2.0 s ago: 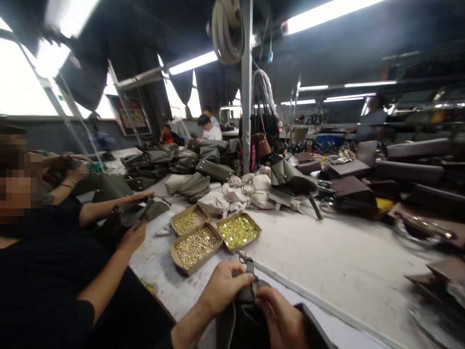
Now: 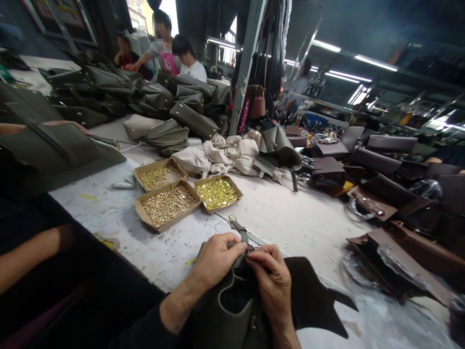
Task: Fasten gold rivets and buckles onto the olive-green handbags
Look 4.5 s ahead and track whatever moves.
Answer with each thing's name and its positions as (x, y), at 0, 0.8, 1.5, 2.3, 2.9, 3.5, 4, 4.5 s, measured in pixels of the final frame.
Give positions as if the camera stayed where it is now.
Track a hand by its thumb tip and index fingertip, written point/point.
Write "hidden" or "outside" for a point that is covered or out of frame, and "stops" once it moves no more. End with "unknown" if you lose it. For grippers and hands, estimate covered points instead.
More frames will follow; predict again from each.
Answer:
olive-green handbag with buckle strap: (241, 305) (241, 303) (240, 305) (251, 304) (249, 308) (243, 305) (241, 303) (237, 308)
left hand: (246, 245)/(242, 255) (247, 249)/(246, 255) (238, 258)/(241, 248) (244, 252)/(242, 248) (246, 251)/(247, 247) (242, 246)/(240, 242) (245, 249)/(244, 243) (242, 251)/(241, 246)
right hand: (253, 259)/(249, 259) (249, 257)/(248, 259) (247, 256)/(248, 250) (251, 248)/(252, 242) (256, 251)/(254, 243) (249, 249)/(247, 245) stops

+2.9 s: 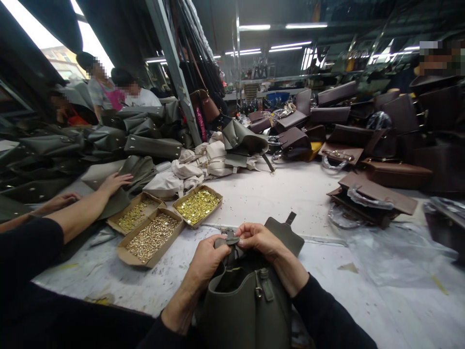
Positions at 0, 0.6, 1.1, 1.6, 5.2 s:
olive-green handbag with buckle strap: (246, 299) (239, 299) (239, 297) (236, 304) hidden
right hand: (237, 246)/(238, 238) (232, 246)/(228, 244) (234, 248)/(231, 247) (235, 248)/(232, 246) unknown

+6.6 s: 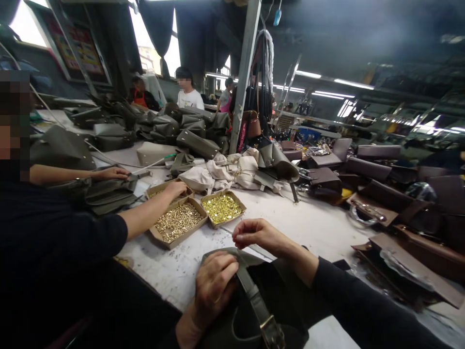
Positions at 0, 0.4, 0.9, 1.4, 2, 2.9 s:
olive-green handbag with buckle strap: (262, 305) (266, 308) (265, 312) (266, 314) (265, 314) (265, 319)
small gold rivet: (235, 242) (244, 261) (241, 267) hidden hidden hidden
left hand: (233, 275)/(240, 270) (236, 275)/(242, 274) (235, 277)/(243, 278) stops
right hand: (235, 239)/(235, 238) (242, 259)/(242, 260) (241, 266)/(240, 267) (243, 269)/(239, 273) (241, 274)/(238, 272) (244, 275)/(240, 273)

